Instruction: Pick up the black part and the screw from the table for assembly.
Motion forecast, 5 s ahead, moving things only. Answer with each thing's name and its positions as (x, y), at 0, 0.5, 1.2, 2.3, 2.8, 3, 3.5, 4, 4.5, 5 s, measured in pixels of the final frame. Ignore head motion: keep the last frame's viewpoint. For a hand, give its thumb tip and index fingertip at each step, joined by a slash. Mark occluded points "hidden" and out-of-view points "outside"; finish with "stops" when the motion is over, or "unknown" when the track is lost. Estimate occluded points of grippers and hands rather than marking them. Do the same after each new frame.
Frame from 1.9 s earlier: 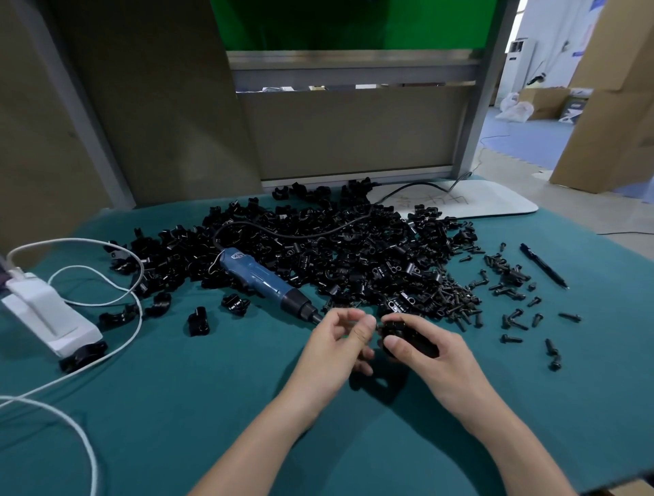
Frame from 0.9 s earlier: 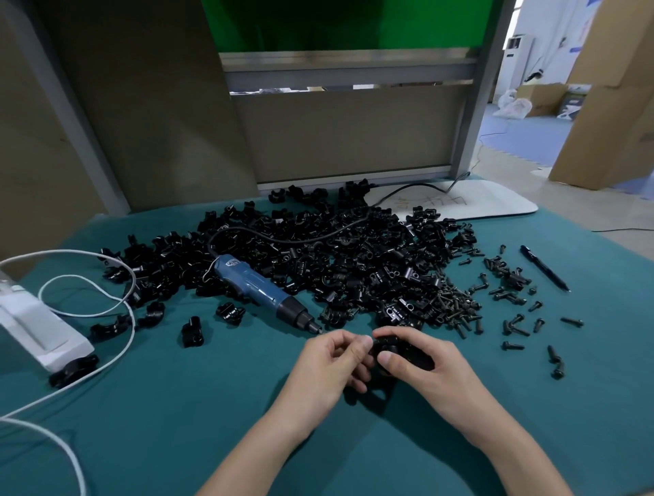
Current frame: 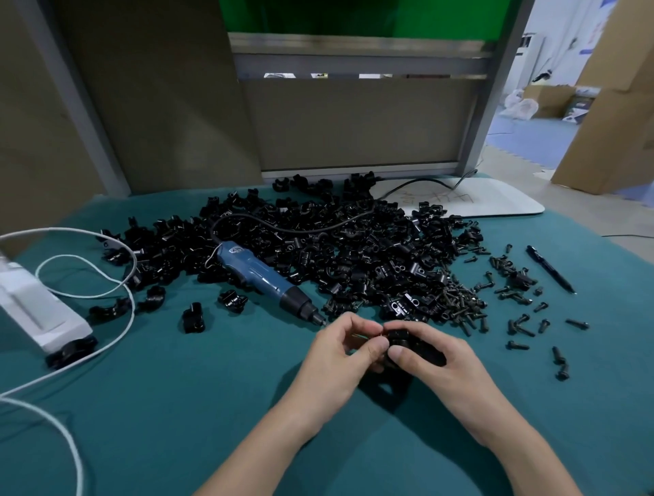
black metal clamp assembly: (412, 346) (410, 348) (408, 348) (434, 322) (431, 325) (431, 326) (421, 329) (415, 331) stops
left hand: (383, 339)/(379, 333) (382, 341)/(378, 337) (378, 325)/(380, 345) (364, 305)/(353, 294) (346, 310)/(347, 291) (332, 327)/(338, 299) (397, 327)/(408, 318) (408, 335)/(401, 343) (399, 333)/(400, 336) (401, 336)/(400, 339)
right hand: (392, 350)/(382, 328) (388, 353)/(379, 328) (388, 353)/(381, 329) (443, 312)/(431, 298) (438, 312)/(425, 302) (439, 312)/(426, 302) (429, 315)/(409, 305) (419, 318)/(401, 309) stops

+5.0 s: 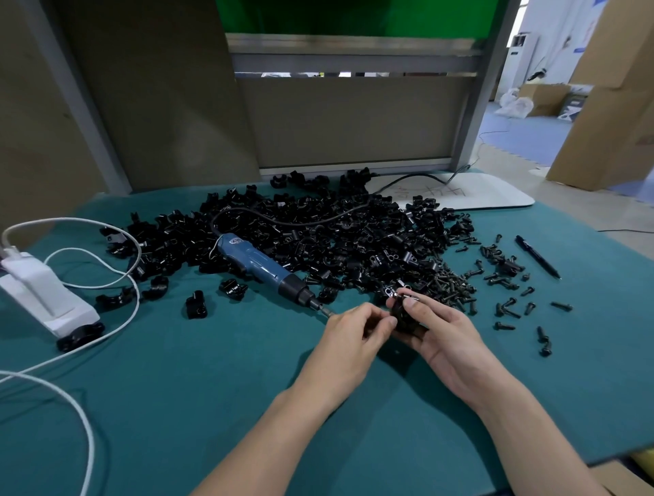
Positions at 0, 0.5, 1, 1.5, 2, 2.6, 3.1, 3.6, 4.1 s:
left hand: (393, 316)/(393, 320) (397, 312)/(391, 317) (393, 313)/(387, 325) (393, 322)/(389, 323) (390, 325)/(390, 319) (397, 319)/(387, 318) (392, 310)/(384, 327) (397, 320)/(391, 320) (386, 318)/(382, 307)

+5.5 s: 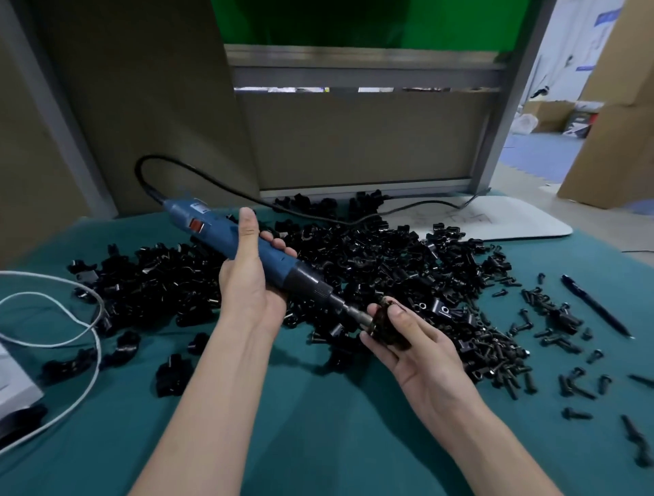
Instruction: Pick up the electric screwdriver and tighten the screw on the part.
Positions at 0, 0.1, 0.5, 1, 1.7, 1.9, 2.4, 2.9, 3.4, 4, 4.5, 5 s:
blue electric screwdriver: (261, 256) (260, 260) (269, 268) (272, 267) (254, 255) (259, 260) (264, 262) (268, 264) (270, 266) (264, 290) (255, 287) (256, 284)
left hand: (256, 206)/(265, 232) (262, 216)/(264, 235) (267, 225)/(271, 239) (289, 252)/(280, 247) (262, 221)/(263, 237) (266, 224)/(267, 241) (273, 232)/(271, 245) (276, 236)/(276, 248) (280, 240)/(278, 251) (270, 262)/(265, 271) (257, 258)/(253, 267) (258, 255)/(254, 265)
right hand: (391, 312)/(374, 303) (389, 313)/(372, 303) (391, 313)/(375, 301) (389, 315)/(375, 302) (387, 314)/(371, 304) (388, 315)/(371, 305) (391, 316)/(378, 302) (392, 314)/(378, 303) (392, 314)/(377, 306) (368, 325)/(369, 297) (363, 331)/(363, 307) (364, 327)/(362, 305)

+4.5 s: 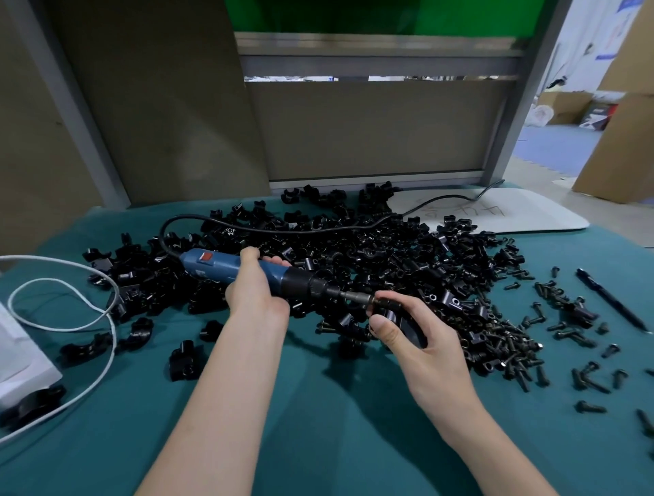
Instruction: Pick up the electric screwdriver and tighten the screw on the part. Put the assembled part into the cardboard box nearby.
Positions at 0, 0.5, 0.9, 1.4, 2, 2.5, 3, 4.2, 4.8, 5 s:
black metal clamp assembly: (399, 319) (399, 320) (399, 321) (402, 321) (403, 323) (392, 332) (410, 320) outside hidden hidden
blue electric screwdriver: (266, 276) (267, 273) (267, 274) (274, 272) (278, 279) (270, 284) (273, 290) stops
left hand: (267, 247)/(263, 257) (268, 245)/(265, 254) (270, 246)/(263, 255) (276, 246)/(272, 255) (282, 254)/(276, 262) (265, 250)/(267, 264) (264, 287)/(262, 267) outside/(647, 486) outside outside
right hand: (373, 319)/(374, 296) (374, 316)/(373, 294) (373, 314)/(373, 290) (377, 319)/(376, 294) (377, 326)/(377, 299) (365, 335)/(364, 302) (416, 303)/(391, 295) (633, 466)/(638, 458) outside outside

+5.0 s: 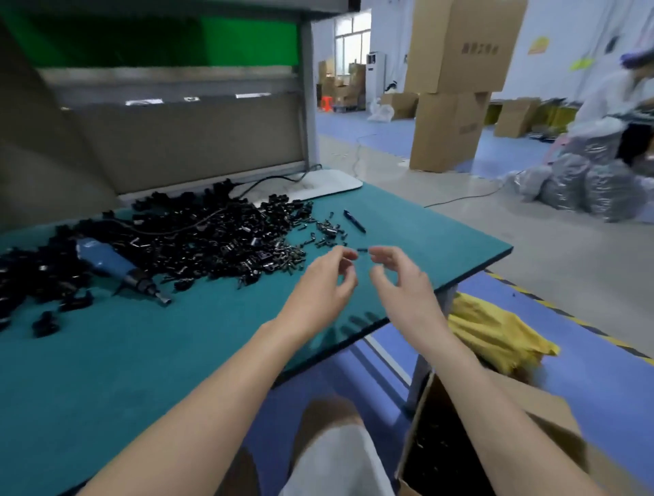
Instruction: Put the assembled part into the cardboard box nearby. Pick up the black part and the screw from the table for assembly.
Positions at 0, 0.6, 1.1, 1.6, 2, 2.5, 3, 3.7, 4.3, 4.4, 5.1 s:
black clamp half: hidden hidden (72, 290) (31, 281) (72, 279) (66, 280) (59, 284) hidden hidden hidden (131, 263)
black clamp half with mount: hidden hidden hidden hidden hidden hidden hidden hidden (32, 277) (33, 275) (163, 264)
left hand: (354, 267)/(358, 258) (94, 311)/(37, 304) (82, 285)/(69, 291) (28, 266)/(50, 278) (63, 261)/(93, 286) (44, 271)/(77, 282) (72, 272)/(73, 272) outside/(25, 294) outside/(28, 291) outside/(30, 289) (133, 266)/(134, 260)
right hand: (373, 267)/(366, 251) (180, 292)/(176, 272) (189, 269)/(187, 265) (187, 262)/(193, 256) (200, 261)/(200, 249) (187, 273)/(192, 253) (180, 270)/(185, 253) (1, 284)/(34, 273) (18, 292)/(29, 275) (18, 285)/(28, 278) (171, 265)/(162, 262)

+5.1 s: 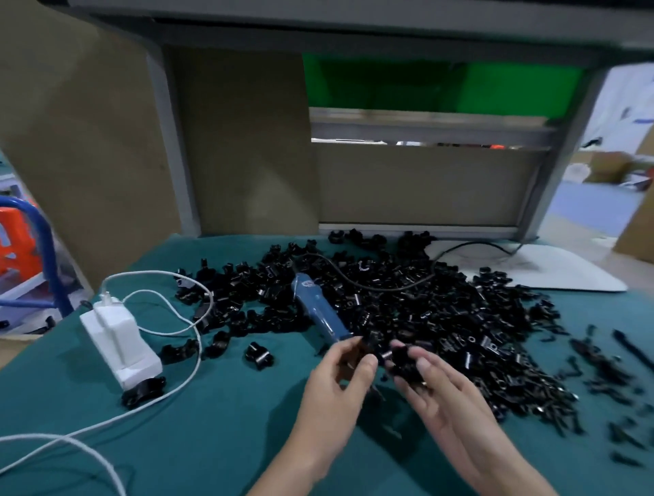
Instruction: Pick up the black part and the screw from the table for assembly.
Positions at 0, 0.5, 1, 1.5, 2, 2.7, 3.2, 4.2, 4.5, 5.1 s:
black clamp half: (370, 348) (378, 360) (375, 371) (382, 371) (394, 367) (416, 362) (397, 376) (397, 380) stops
black clamp half with mount: (405, 363) (394, 355) (395, 360) (395, 359) (405, 357) (423, 352) (405, 363) (411, 376) (410, 380) (409, 381)
left hand: (376, 356)/(371, 342) (390, 371)/(386, 352) (398, 376)/(391, 361) (395, 378)/(394, 367) (401, 374)/(403, 367) (321, 340)/(320, 327) (376, 360)/(381, 351) (380, 365)/(380, 361) (377, 358)/(378, 381) (378, 367)/(378, 378)
right hand: (417, 371)/(401, 357) (399, 366)/(393, 333) (406, 368)/(392, 346) (407, 367)/(394, 338) (409, 362)/(390, 346) (429, 350)/(413, 340) (404, 366)/(389, 350) (388, 382)/(381, 358) (386, 385)/(379, 362) (386, 389)/(377, 363)

